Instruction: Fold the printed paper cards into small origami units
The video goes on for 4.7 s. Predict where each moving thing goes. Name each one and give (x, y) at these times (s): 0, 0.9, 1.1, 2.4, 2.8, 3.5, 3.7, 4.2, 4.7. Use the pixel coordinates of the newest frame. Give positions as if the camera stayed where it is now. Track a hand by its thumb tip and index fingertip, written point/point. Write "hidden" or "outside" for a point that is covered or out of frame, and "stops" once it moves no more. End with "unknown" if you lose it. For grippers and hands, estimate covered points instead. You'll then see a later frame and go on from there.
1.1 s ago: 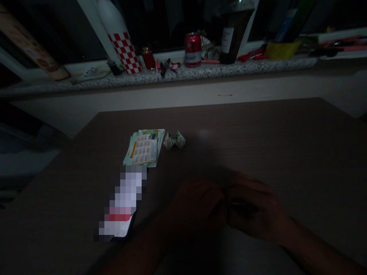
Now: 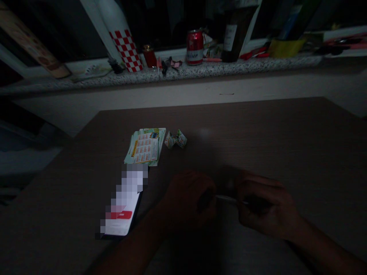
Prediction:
small folded paper origami unit: (227, 199) (228, 198) (226, 193) (227, 180) (225, 177) (219, 182) (220, 182) (215, 174) (208, 172)
left hand: (211, 201)/(214, 195) (224, 201)/(226, 198) (220, 195)/(221, 192) (223, 191)/(224, 183) (220, 187)/(221, 182) (216, 187)/(217, 188) (217, 189)/(217, 191) (217, 183)/(214, 186) (210, 185)/(212, 183)
right hand: (238, 203)/(240, 207) (233, 204)/(233, 208) (228, 196)/(231, 204) (226, 189)/(228, 196) (225, 186)/(225, 189) (226, 188)/(226, 182) (226, 188)/(232, 188) (223, 194)/(216, 183) (213, 188)/(204, 179)

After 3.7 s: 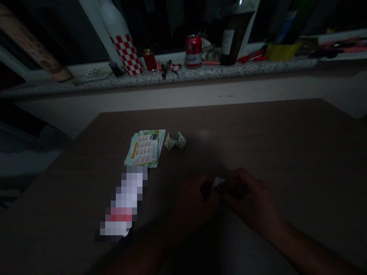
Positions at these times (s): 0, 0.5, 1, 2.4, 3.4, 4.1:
small folded paper origami unit: (218, 183) (213, 175) (206, 173) (165, 140) hidden hidden
green printed calendar card: (146, 148) (146, 148) (146, 148) (134, 150) (144, 151) (144, 151)
left hand: (216, 189)/(216, 191) (216, 184)/(212, 186) (209, 186)/(210, 184) (123, 147)/(129, 145) (135, 162)/(141, 161) (137, 163)/(141, 166)
right hand: (224, 189)/(230, 189) (221, 194)/(214, 183) (211, 189)/(203, 180) (166, 148)/(167, 143) (151, 161)/(151, 162) (150, 158)/(151, 159)

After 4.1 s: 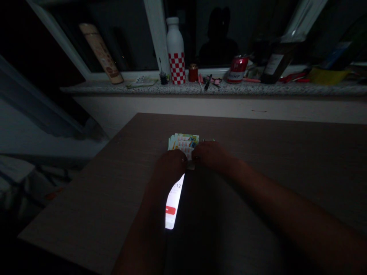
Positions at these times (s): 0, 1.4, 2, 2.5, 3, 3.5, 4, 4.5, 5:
green printed calendar card: (185, 150) (261, 194) (262, 182) (262, 189) (268, 190) (273, 201) (269, 201) (267, 200) (266, 200)
left hand: (185, 160)/(186, 164) (273, 220)/(280, 209) (267, 200)/(272, 195) (245, 179)/(235, 162) (264, 204)/(270, 195) (273, 215)/(279, 207) (253, 200)/(257, 189) (256, 202)/(262, 188) (258, 205)/(261, 191)
right hand: (196, 158)/(194, 159) (284, 205)/(262, 172) (294, 184)/(276, 169) (283, 181)/(280, 178) (293, 176)/(294, 176) (281, 195)/(275, 186) (273, 198)/(267, 190) (263, 199)/(259, 191) (271, 204)/(270, 204)

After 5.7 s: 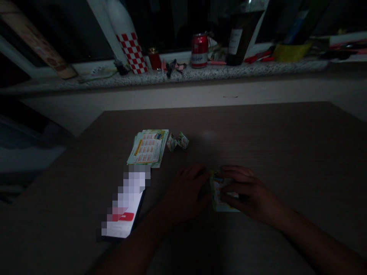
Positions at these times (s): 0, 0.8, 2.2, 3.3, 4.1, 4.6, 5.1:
left hand: (209, 197)/(213, 174) (208, 197)/(212, 174) (211, 198)/(213, 174) (212, 200)/(210, 170) (219, 186)/(220, 187) stops
right hand: (223, 197)/(221, 196) (222, 198)/(219, 195) (220, 198)/(217, 194) (227, 179)/(226, 160) (230, 187)/(233, 162) stops

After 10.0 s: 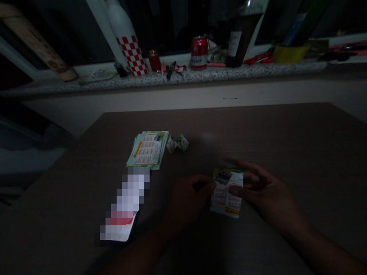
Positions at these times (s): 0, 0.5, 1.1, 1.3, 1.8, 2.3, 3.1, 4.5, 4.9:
green printed calendar card: (227, 192) (218, 189) (219, 192) (219, 192) (220, 193) (220, 193) (221, 194) (223, 194) (228, 197)
left hand: (215, 183)/(218, 185) (207, 179)/(209, 180) (207, 183)/(207, 185) (207, 185)/(207, 185) (208, 189)/(214, 188) (209, 192)/(218, 189) (214, 197)/(218, 191) (221, 189)/(219, 189) (223, 192)/(220, 197)
right hand: (230, 186)/(234, 163) (234, 185)/(234, 161) (228, 189)/(225, 178) (228, 188)/(227, 186) (228, 189)/(228, 188) (232, 203)/(226, 183) (233, 208)/(226, 173) (233, 196)/(226, 195) (233, 202)/(231, 203)

